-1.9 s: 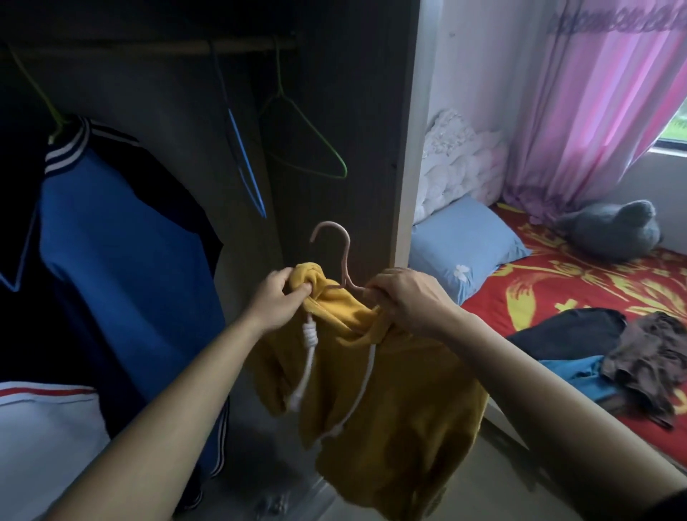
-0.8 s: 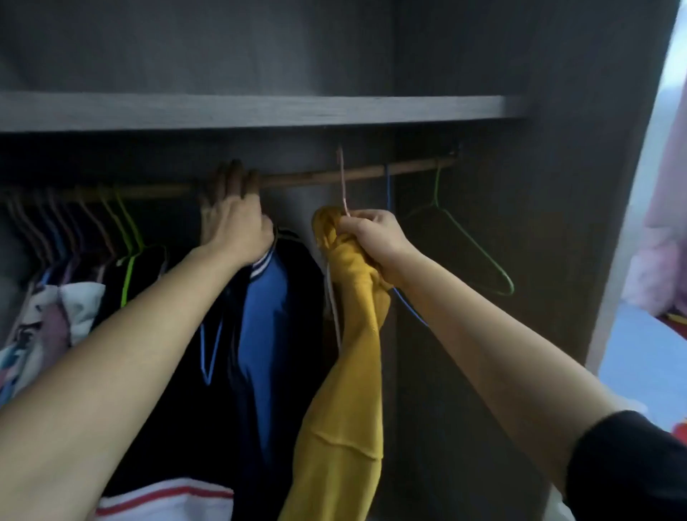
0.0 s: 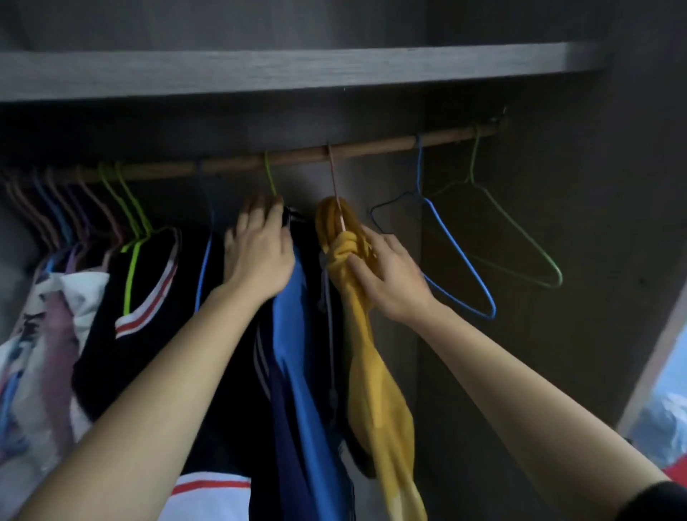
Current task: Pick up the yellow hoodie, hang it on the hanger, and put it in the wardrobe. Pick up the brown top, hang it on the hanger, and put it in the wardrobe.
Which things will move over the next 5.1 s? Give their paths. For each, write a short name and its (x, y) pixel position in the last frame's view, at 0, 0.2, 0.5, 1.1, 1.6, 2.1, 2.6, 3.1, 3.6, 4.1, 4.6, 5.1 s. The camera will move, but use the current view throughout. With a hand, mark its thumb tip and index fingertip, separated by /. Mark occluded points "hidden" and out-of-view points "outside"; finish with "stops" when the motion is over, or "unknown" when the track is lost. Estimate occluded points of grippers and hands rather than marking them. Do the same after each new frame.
yellow hoodie: (370, 371) (336, 351) stops
left hand: (283, 226)/(274, 195) (337, 305)/(328, 268) (450, 449)/(432, 392) unknown
right hand: (352, 256)/(362, 229) (400, 328)/(411, 292) (494, 484)/(506, 436) unknown

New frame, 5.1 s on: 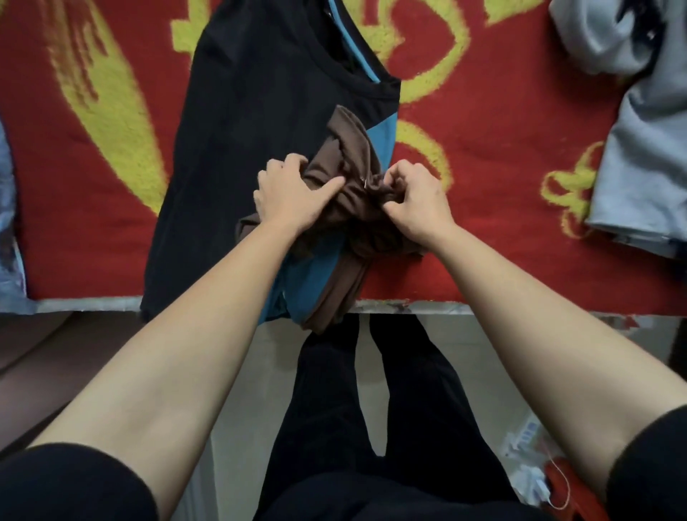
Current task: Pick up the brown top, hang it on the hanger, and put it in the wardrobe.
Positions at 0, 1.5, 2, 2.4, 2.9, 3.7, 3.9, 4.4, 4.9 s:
brown top: (354, 199) outside outside outside hidden outside outside outside outside

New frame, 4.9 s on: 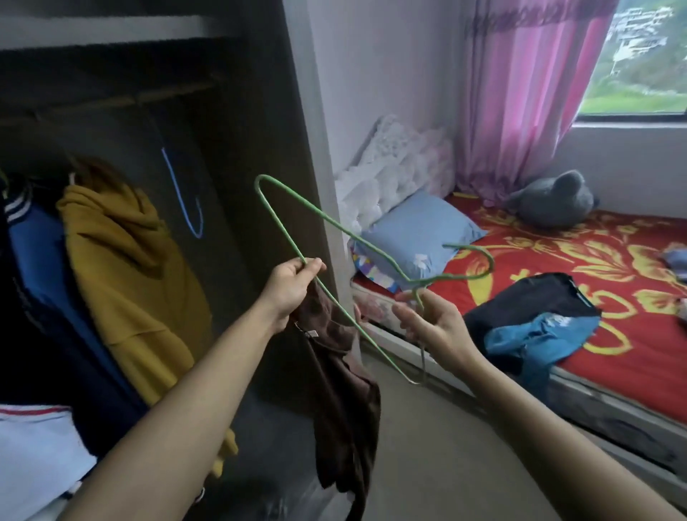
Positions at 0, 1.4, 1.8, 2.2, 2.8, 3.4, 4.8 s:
brown top: (343, 397) (294, 409) (303, 403) (319, 417) (327, 397) (319, 357) (307, 340)
green wire hanger: (360, 274) (407, 371) (388, 362) (394, 363) (380, 345) (376, 298) (360, 248)
left hand: (319, 261)/(325, 271) (285, 314)/(287, 309) (279, 315)/(273, 305) (287, 313)/(291, 310) (318, 289)/(328, 287) (334, 242)/(337, 258) (339, 216)/(317, 245)
right hand: (394, 305)/(397, 310) (382, 337)/(379, 360) (360, 328)/(355, 349) (367, 333)/(363, 355) (365, 301)/(359, 323) (372, 259)/(367, 267) (340, 323)/(336, 316)

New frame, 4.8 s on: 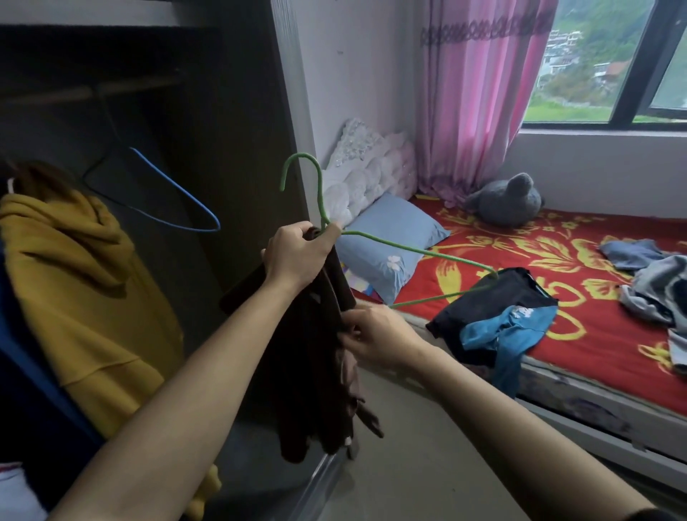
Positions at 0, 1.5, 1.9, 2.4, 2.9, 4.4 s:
brown top: (311, 354) (363, 366) (365, 375) (364, 354) (372, 360) (372, 363)
green wire hanger: (354, 252) (358, 271) (389, 286) (385, 281) (388, 251) (380, 262)
left hand: (341, 221)/(317, 252) (348, 275)/(349, 274) (330, 249)/(329, 254) (339, 280)/(330, 288) (324, 307)/(336, 311) (336, 292)/(343, 289)
right hand: (343, 333)/(336, 325) (385, 272)/(383, 274) (420, 288)/(416, 295) (421, 275)/(413, 274) (377, 243)/(418, 262) (378, 248)/(404, 266)

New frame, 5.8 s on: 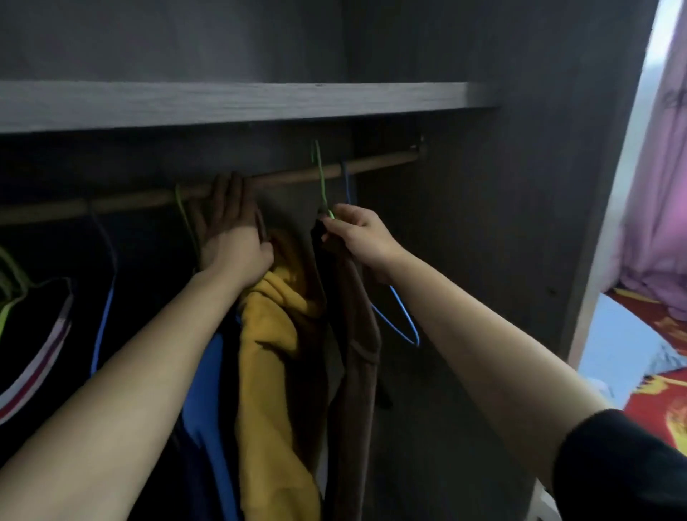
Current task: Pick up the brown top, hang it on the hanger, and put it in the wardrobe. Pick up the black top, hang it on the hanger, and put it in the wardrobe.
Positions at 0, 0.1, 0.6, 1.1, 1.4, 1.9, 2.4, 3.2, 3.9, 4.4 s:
brown top: (352, 365) (350, 359) (365, 357) stops
green wire hanger: (327, 213) (326, 228) (327, 238) stops
left hand: (266, 239)/(244, 176) (266, 240)/(244, 177) (294, 260)/(274, 222) (667, 445)/(639, 368) outside outside outside outside outside outside
right hand: (330, 225)/(332, 213) (328, 241)/(325, 229) (383, 258)/(381, 243) outside outside outside outside outside outside outside

